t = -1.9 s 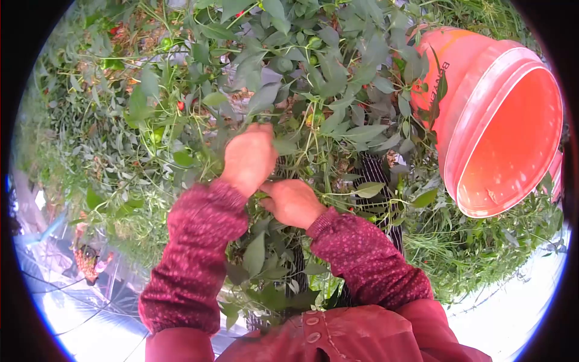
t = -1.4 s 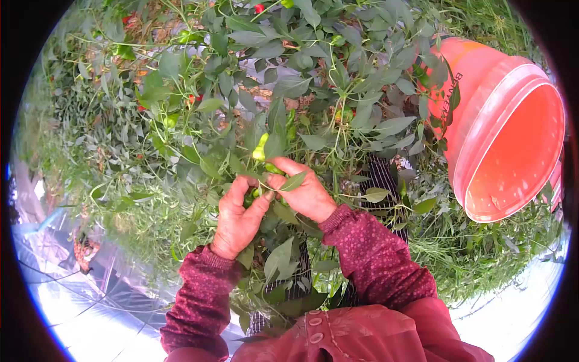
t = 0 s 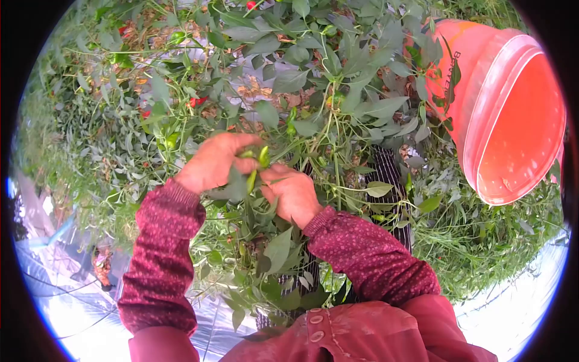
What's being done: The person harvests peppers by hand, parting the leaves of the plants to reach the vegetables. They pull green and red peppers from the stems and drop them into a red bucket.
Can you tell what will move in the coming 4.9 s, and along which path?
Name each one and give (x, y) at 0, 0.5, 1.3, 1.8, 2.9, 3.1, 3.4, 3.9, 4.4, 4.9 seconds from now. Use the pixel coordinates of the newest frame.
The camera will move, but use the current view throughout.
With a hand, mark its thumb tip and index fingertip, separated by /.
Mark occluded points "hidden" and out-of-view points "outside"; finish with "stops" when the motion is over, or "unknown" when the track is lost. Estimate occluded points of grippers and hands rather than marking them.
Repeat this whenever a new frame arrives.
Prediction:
handful of green peppers: (248, 156) (252, 171) (547, 121) hidden hidden hidden hidden hidden hidden hidden
handful of green peppers: hidden hidden hidden hidden hidden (245, 147) (223, 143) (242, 148) (254, 151) (240, 156)
leafy pepper plant: (262, 213) (267, 216) (263, 195) (282, 217) (278, 220) (281, 220) (270, 220) stops
left hand: (253, 158)/(256, 144) (255, 183)/(251, 164) (530, 210)/(538, 169) (303, 127)/(292, 114) (294, 128)/(290, 123) (284, 129)/(283, 122) (218, 124)/(222, 118) (254, 145)/(252, 138) (244, 157)/(246, 149) (246, 172)/(239, 162)
right hand: (266, 190)/(268, 188) (268, 181)/(267, 159) (263, 193)/(261, 176) (285, 197)/(279, 187) (278, 196)/(274, 182) (280, 195)/(275, 183) (283, 199)/(275, 183) (286, 204)/(277, 189) (280, 205)/(272, 186) (279, 206)/(272, 188)

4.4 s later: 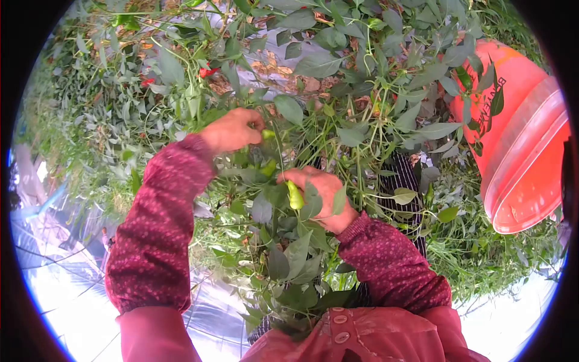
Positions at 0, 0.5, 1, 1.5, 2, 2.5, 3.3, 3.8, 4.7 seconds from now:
handful of green peppers: (267, 135) (250, 139) (140, 227) hidden hidden hidden (208, 255) (251, 206) hidden
leafy pepper plant: (282, 217) (283, 217) (281, 225) (294, 226) (303, 232) (285, 230) (276, 232) (286, 240) (292, 239)
left hand: (255, 140)/(257, 132) (256, 158)/(248, 145) (129, 210)/(142, 208) (253, 190)/(247, 177) (296, 263)/(293, 256) (299, 266)/(296, 260) (204, 232)/(208, 235) (249, 220)/(256, 181) unknown
right hand: (292, 201)/(285, 179) (291, 202)/(285, 181) (335, 211)/(320, 200) (353, 222)/(325, 199) (372, 221)/(344, 191) (270, 224)/(283, 212) (292, 247)/(282, 235) (279, 260)/(265, 244) (289, 254)/(282, 242)

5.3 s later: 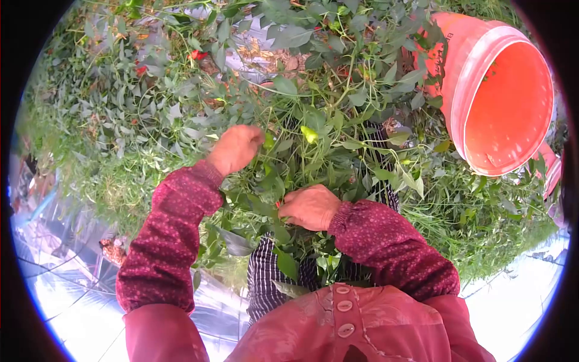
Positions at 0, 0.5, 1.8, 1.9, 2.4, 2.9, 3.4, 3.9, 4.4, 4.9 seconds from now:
handful of green peppers: hidden hidden hidden hidden hidden hidden hidden hidden (250, 197) (238, 210)
leafy pepper plant: (280, 190) (276, 194) (280, 198) (281, 197) (271, 194) (276, 186) (270, 191) (273, 187) (260, 172) (219, 168)
left hand: (255, 146)/(260, 140) (260, 147)/(266, 142) (263, 182)/(279, 171) (263, 188)/(278, 179) (248, 229)/(255, 214) (263, 215)/(267, 207) (232, 165)/(226, 161) (251, 167)/(244, 166) (251, 214)/(254, 205) (244, 228)/(246, 218)
right hand: (291, 223)/(285, 216) (290, 222)/(286, 214) (299, 222)/(293, 219) (298, 222)/(293, 218) (296, 223)/(287, 215) (290, 220)/(283, 211) (294, 223)/(288, 215) (293, 223)/(285, 214) (301, 205)/(291, 177) (224, 220)/(229, 197)

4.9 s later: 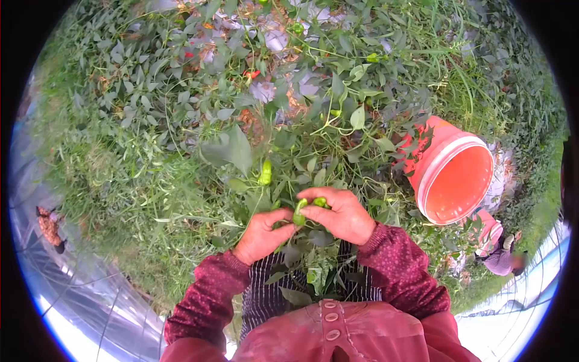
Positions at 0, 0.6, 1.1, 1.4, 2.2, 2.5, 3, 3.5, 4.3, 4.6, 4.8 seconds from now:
handful of green peppers: (303, 211) (339, 230) (465, 181) hidden hidden hidden hidden hidden hidden hidden hidden
handful of green peppers: hidden hidden hidden hidden hidden (266, 221) (305, 240) (340, 255) (340, 255) (346, 248) (397, 232)
leafy pepper plant: (299, 176) (315, 176) (330, 176) (328, 186) (319, 200) (316, 206) (326, 209) (329, 202) (326, 190) (329, 186) (324, 185)
left hand: (296, 228)/(298, 221) (317, 218)/(319, 210) (316, 232)/(319, 227) (318, 240)/(319, 237) (310, 259)/(307, 253) (279, 210)/(284, 199) (316, 222)/(310, 218) (336, 260)/(336, 247) (338, 260)/(339, 247) (346, 256)/(350, 243) (403, 242)/(403, 226)
right hand: (303, 213)/(303, 199) (332, 234)/(333, 217) (460, 180)/(464, 173) (415, 148)/(415, 136) (332, 234)/(331, 219) (329, 239)/(328, 224) (337, 240)/(335, 226) (351, 246)/(350, 217) (321, 246)/(322, 235) (318, 246)/(321, 235) (310, 247)/(312, 234)

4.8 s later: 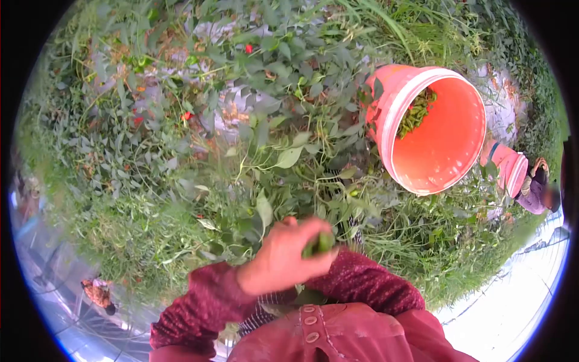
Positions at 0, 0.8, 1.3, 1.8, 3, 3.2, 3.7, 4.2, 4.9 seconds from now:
leafy pepper plant: (276, 195) (315, 202) (281, 249) (281, 249) hidden hidden hidden hidden hidden
pepper branch with red chili: (312, 113) (323, 97) (306, 135) (311, 151) (309, 158) (297, 152) (280, 156) (297, 168) (248, 168)
left hand: (332, 254)/(329, 235) (330, 111)/(309, 114) (303, 183)/(302, 164) (303, 201)/(301, 176) (273, 210)/(271, 197) (272, 207)/(267, 200) (260, 233)/(267, 217) (297, 202)/(298, 196) (267, 242)/(269, 224)
right hand: (276, 260)/(276, 247) (267, 267)/(252, 237) (298, 254)/(286, 232) (301, 184)/(303, 164) (297, 188)/(296, 176) (289, 207)/(284, 182) (280, 215)/(286, 206) (286, 224)/(281, 208) (240, 200)/(243, 173)

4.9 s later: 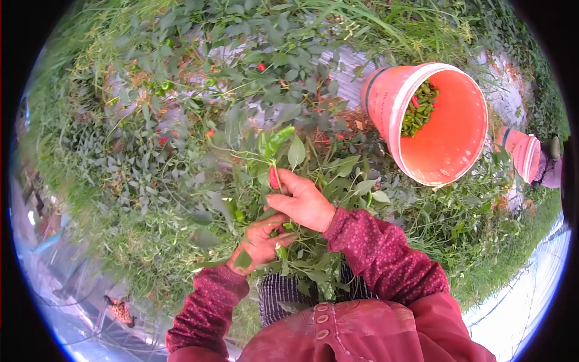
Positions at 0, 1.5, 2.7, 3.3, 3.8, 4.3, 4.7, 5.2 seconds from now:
handful of green peppers: (281, 250) (196, 204) (253, 209) (250, 211) (251, 195) (253, 180) (254, 168) (436, 126)
pepper branch with red chili: (271, 172) (251, 211) (266, 228) (266, 232) (265, 237) (268, 235) (270, 238) hidden
left hand: (292, 237)/(293, 222) (208, 200)/(210, 198) (260, 205)/(256, 202) (261, 199)/(261, 195) (256, 239)/(258, 232) (260, 245)/(257, 240) (266, 174)/(263, 165) (384, 145)/(380, 140)
right hand: (267, 200)/(268, 176) (259, 238)/(262, 205) (276, 242)/(278, 226) (271, 242)/(269, 230) (272, 250)/(270, 242) (270, 249)/(273, 239) (273, 254)/(276, 247) (284, 256)/(285, 247)

